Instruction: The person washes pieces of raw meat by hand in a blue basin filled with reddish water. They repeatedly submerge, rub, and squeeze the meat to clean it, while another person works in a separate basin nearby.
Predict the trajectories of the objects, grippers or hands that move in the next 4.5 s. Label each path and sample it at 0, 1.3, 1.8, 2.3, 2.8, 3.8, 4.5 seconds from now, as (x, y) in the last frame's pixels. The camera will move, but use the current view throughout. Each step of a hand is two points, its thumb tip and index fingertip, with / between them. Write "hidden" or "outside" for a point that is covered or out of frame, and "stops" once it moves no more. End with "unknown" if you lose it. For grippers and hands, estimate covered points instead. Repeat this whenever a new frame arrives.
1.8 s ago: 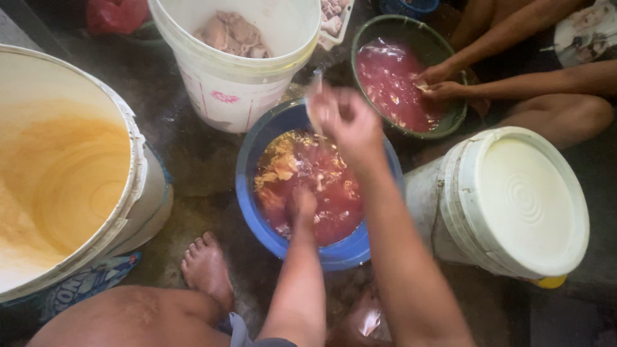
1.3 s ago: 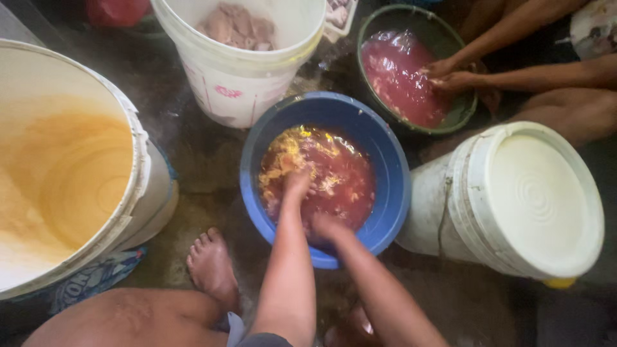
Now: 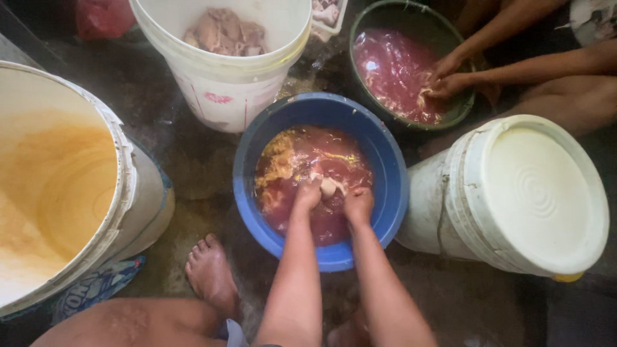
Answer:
pale raw meat piece: (330, 186) (319, 196) (332, 183) (318, 189) (321, 197) (334, 204) (326, 192)
left hand: (319, 176)/(319, 181) (315, 177)/(309, 181) (311, 167)/(314, 173) (311, 177)/(308, 180) (307, 177)/(306, 183) (333, 191)/(327, 197) (314, 165)/(306, 173)
right hand: (347, 189)/(346, 194) (324, 200)/(323, 197) (341, 183)/(337, 182) (336, 195)/(346, 199) (323, 186)/(321, 189) (348, 182)/(344, 188) (315, 197)/(318, 185)

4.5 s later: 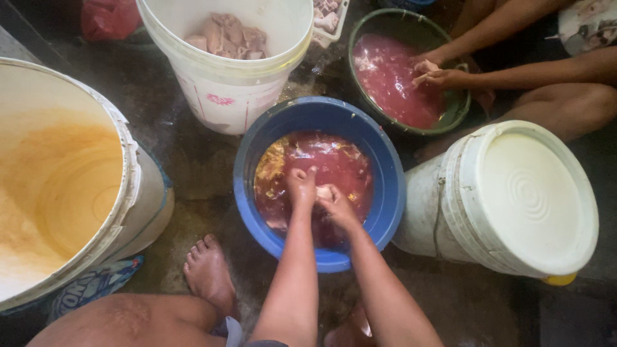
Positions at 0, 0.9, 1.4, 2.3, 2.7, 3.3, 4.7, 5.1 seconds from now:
pale raw meat piece: (324, 194) (323, 184) (316, 188) (314, 191) (315, 183) (311, 201) hidden hidden
left hand: (312, 167)/(304, 174) (319, 182)/(320, 180) (302, 173)/(298, 175) (300, 171)/(301, 174) (324, 184)/(317, 181) (295, 172)/(296, 182) (301, 183)/(282, 177) (322, 174)/(299, 154)
right hand: (314, 198)/(316, 187) (324, 190)/(314, 202) (318, 192)/(315, 191) (321, 190)/(317, 190) (320, 196)/(321, 199) (317, 203)/(316, 208) (335, 200)/(347, 189) (320, 212)/(324, 211)

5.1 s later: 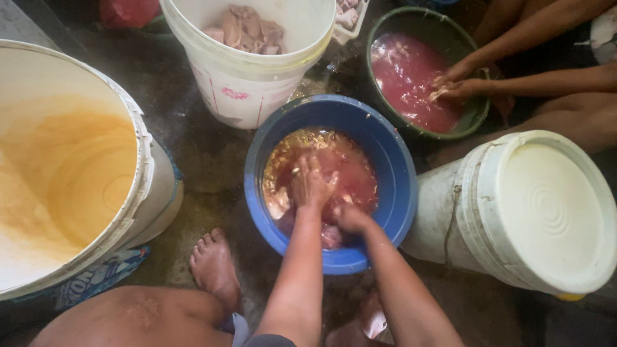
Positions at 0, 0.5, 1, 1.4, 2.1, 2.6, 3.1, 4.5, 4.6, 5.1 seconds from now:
raw meat piece with stringy skin: hidden (349, 207) (328, 188) (325, 186) (337, 178) (340, 185) (329, 184) (346, 196) (351, 190) (338, 194)
left hand: (336, 174)/(314, 152) (348, 207)/(351, 199) (327, 180)/(324, 181) (322, 170)/(322, 169) (333, 168)/(339, 176) (337, 178)/(340, 179) (316, 173)/(315, 175) (280, 154)/(275, 158) (272, 152)/(272, 153) (348, 184)/(349, 194)
right hand: (330, 212)/(334, 211) (352, 186)/(348, 192) (362, 183)/(374, 176) (327, 194)/(324, 196) (334, 184)/(337, 180) (343, 186)/(339, 186) (334, 186)/(333, 182) (355, 188)/(355, 188) (360, 186)/(358, 185) (344, 197)/(341, 193)

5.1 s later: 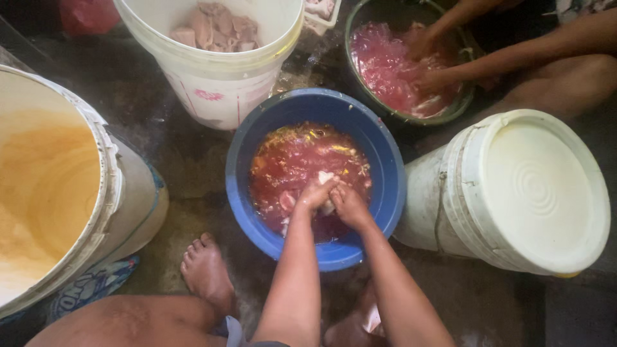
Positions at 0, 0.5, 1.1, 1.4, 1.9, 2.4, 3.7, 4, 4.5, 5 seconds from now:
raw meat piece with stringy skin: (327, 188) (320, 192) (317, 193) (321, 185) (318, 182) (323, 199) (244, 13) hidden hidden hidden
left hand: (336, 177)/(338, 187) (321, 172)/(325, 177) (316, 159)/(306, 161) (320, 163)/(323, 175) (311, 168)/(311, 170) (300, 166)/(310, 173) (295, 168)/(290, 174) (286, 154)/(288, 161) (339, 179)/(333, 177) (310, 160)/(317, 181)
right hand: (333, 191)/(329, 187) (324, 196)/(322, 191) (327, 199)/(320, 190) (324, 184)/(320, 186) (320, 190)/(321, 193) (327, 193)/(328, 194) (286, 78)/(312, 20) (309, 214)/(307, 205) (314, 228)/(311, 224) (348, 177)/(352, 172)

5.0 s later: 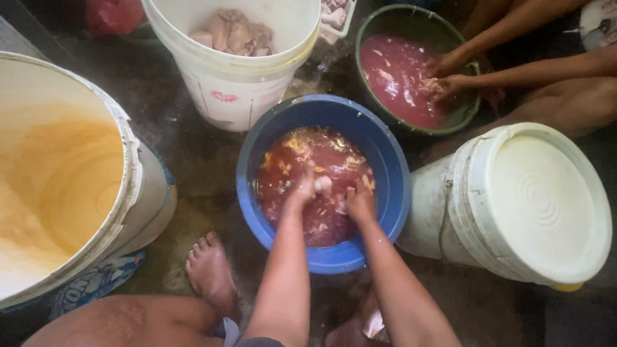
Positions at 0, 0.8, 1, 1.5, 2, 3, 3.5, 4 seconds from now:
smooth whitish raw meat piece: (322, 184) (332, 191) (318, 178) (318, 183) (316, 198) (235, 20) stops
left hand: (314, 164)/(320, 185) (331, 186)/(331, 196) (310, 165)/(323, 185) (325, 181)/(324, 183) (304, 169)/(308, 179) (307, 204)/(297, 197) (320, 174)/(327, 182) (326, 179)/(330, 178)
right hand: (350, 183)/(354, 178) (337, 194)/(345, 196) (336, 190)/(346, 183) (323, 194)/(326, 196) (320, 195)/(323, 193) (328, 162)/(334, 147) (337, 190)/(329, 192) (342, 188)/(335, 185)

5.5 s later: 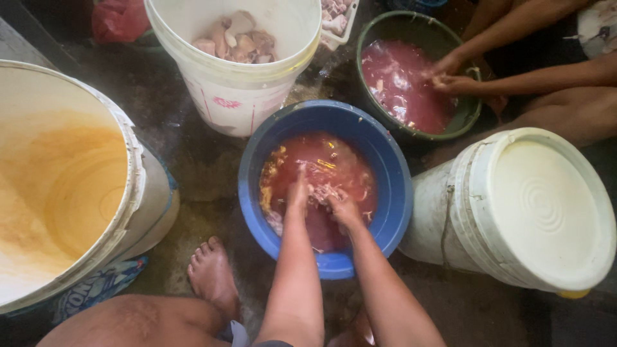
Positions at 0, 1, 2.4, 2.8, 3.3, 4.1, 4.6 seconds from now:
ragged pink raw meat piece: (323, 194) (339, 194) (324, 194) (272, 21) (201, 40) stops
pink raw meat piece: hidden hidden hidden hidden hidden (327, 205) (344, 198)
left hand: (306, 172)/(306, 179) (311, 168)/(293, 159) (312, 182)/(311, 193) (294, 168)/(296, 182) (310, 162)/(308, 174) (321, 186)/(322, 187) (345, 204)/(345, 187)
right hand: (326, 195)/(325, 192) (345, 188)/(337, 190) (330, 188)/(332, 190) (337, 105)/(332, 94) (294, 225)/(300, 213) (343, 196)/(339, 200) (348, 183)/(343, 186)

